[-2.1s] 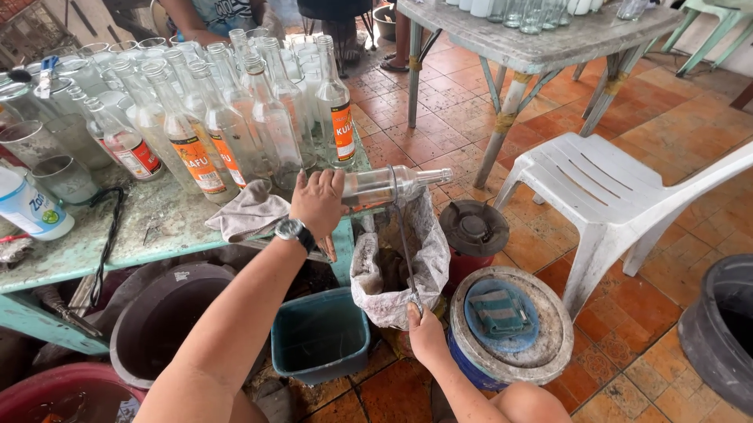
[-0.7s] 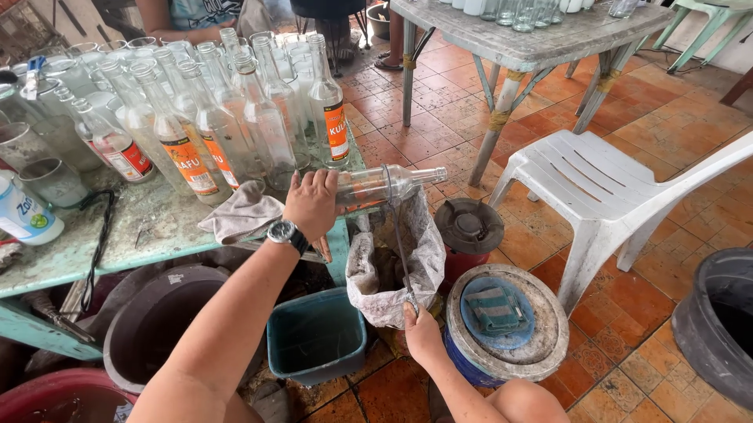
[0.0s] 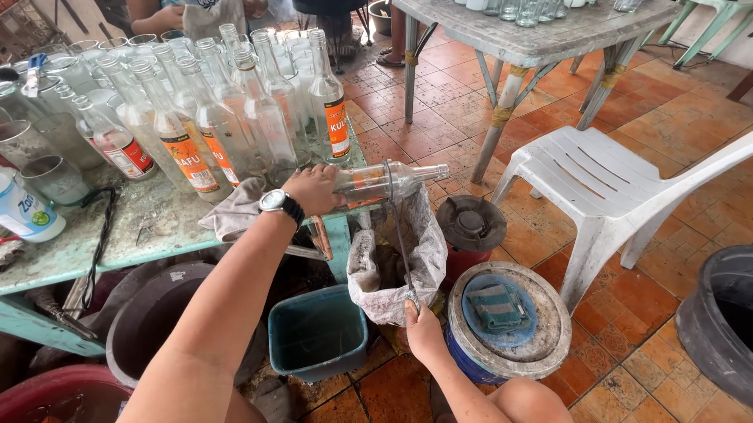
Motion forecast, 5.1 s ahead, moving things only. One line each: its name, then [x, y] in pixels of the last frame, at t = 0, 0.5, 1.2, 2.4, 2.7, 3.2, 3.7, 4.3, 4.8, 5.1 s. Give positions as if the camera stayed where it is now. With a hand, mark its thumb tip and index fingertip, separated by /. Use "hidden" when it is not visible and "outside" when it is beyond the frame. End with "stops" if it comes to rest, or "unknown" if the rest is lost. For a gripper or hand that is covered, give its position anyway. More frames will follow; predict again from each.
clear glass bottle with orange label: [367, 183] [367, 185] [367, 184] [367, 185] [368, 186] [368, 185] [356, 195] [307, 313] [326, 326] [324, 323]
metal rod with ring end and wrapped handle: [404, 253] [403, 253] [404, 254] [406, 253] [405, 254] [417, 276] [504, 234] [512, 226] [507, 224] [501, 222]
left hand: [346, 198]/[334, 172] [342, 202]/[335, 178] [344, 202]/[334, 176] [344, 201]/[331, 175] [338, 209]/[333, 177] [339, 210]/[328, 174] [340, 220]/[332, 168] [300, 330]/[302, 290] [322, 339]/[323, 309] [318, 337]/[323, 303]
right hand: [407, 302]/[418, 299] [407, 302]/[420, 301] [407, 301]/[420, 300] [408, 302]/[421, 300] [408, 304]/[418, 300] [420, 297]/[415, 323] [489, 267]/[468, 283] [495, 260]/[469, 277] [490, 258]/[466, 276] [485, 260]/[461, 277]

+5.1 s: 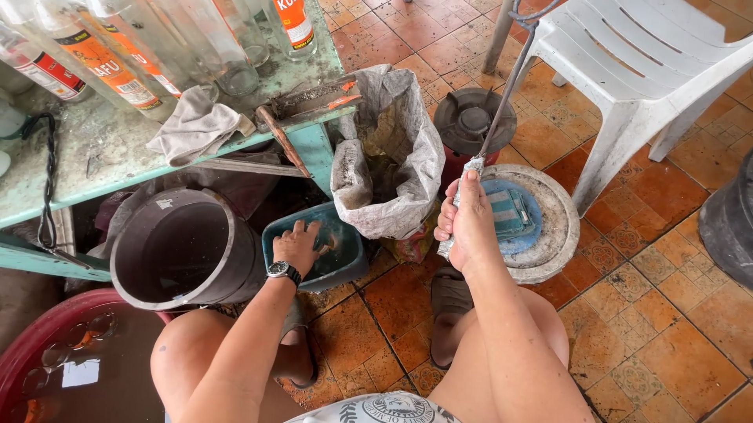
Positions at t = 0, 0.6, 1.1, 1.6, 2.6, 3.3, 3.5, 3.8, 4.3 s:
clear glass bottle with orange label: [319, 242] [288, 229] [279, 234] [272, 236] stops
metal rod with ring end and wrapped handle: [497, 121] [508, 116] [537, 123] [495, 171] [488, 174] stops
left hand: [315, 256]/[316, 223] [280, 248]/[268, 208] [271, 248]/[258, 215] [262, 250]/[251, 217] stops
right hand: [475, 170]/[448, 191] [491, 169]/[463, 184] [537, 187]/[529, 204] [506, 216]/[524, 211] [496, 213]/[512, 208] [492, 215]/[510, 209] [491, 216]/[509, 209] [492, 220]/[508, 214] [494, 218]/[506, 214]

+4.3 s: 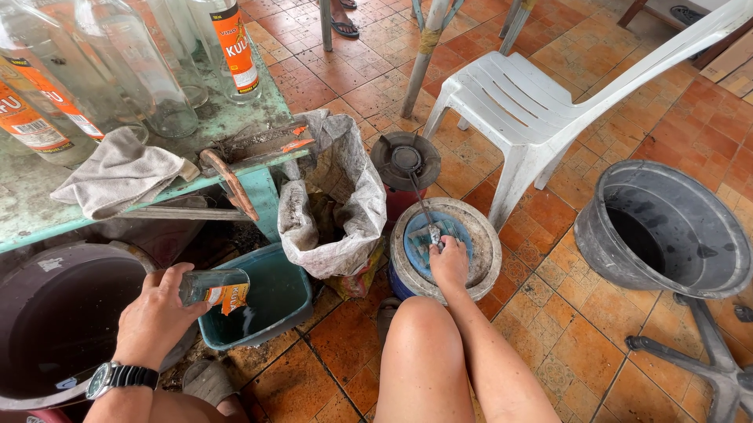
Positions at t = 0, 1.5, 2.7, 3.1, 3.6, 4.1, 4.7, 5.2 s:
clear glass bottle with orange label: [212, 287] [247, 275] [267, 303] [270, 312] [278, 313] [276, 313] [263, 303] [258, 300]
torn piece of paper label: hidden hidden hidden [298, 291] [299, 292] [304, 291] [343, 212] [352, 197]
left hand: [205, 304]/[188, 266] [224, 284]/[217, 284] [259, 299]/[241, 290] [263, 307]/[245, 296] [262, 311]/[244, 299] [265, 312]/[249, 299] [246, 309]/[231, 293] [242, 303]/[231, 290]
right hand: [434, 243]/[442, 239] [298, 276]/[303, 266] [304, 307]/[309, 303] [312, 293]/[317, 290] [308, 295]/[313, 295] [312, 299]/[319, 297] [350, 217]/[360, 220] [352, 203]/[361, 191]

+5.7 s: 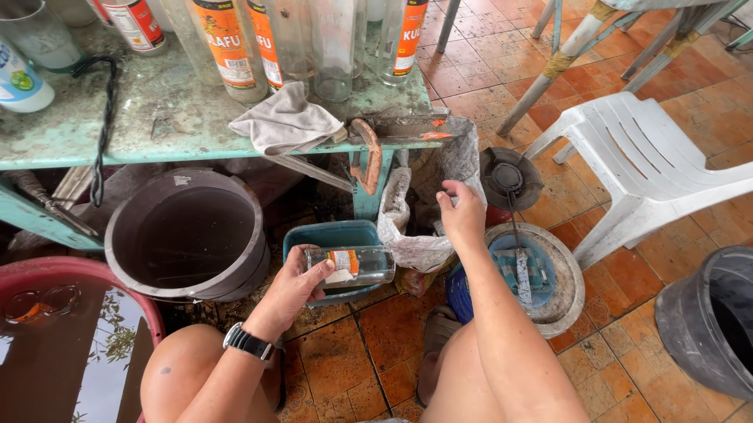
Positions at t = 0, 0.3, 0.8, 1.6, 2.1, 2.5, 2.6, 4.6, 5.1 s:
clear glass bottle with orange label: [347, 266] [340, 263] [341, 258] [346, 257] [349, 256] [342, 257] [322, 258] outside hidden
small scrap of paper label: hidden hidden hidden [366, 243] [448, 197] hidden hidden hidden hidden
left hand: [335, 262]/[321, 250] [336, 255]/[319, 247] [343, 249]/[323, 243] [344, 249]/[327, 243] [337, 251]/[321, 251] [331, 249]/[313, 242] [317, 249]/[303, 242] outside [107, 419]/[119, 416]
right hand: [439, 196]/[443, 187] [357, 260]/[360, 250] [351, 273]/[357, 272] [375, 241]/[378, 246] [447, 207]/[452, 198] [451, 197]/[454, 185] [451, 198]/[454, 187] [428, 270]/[430, 267] [398, 305]/[400, 301]

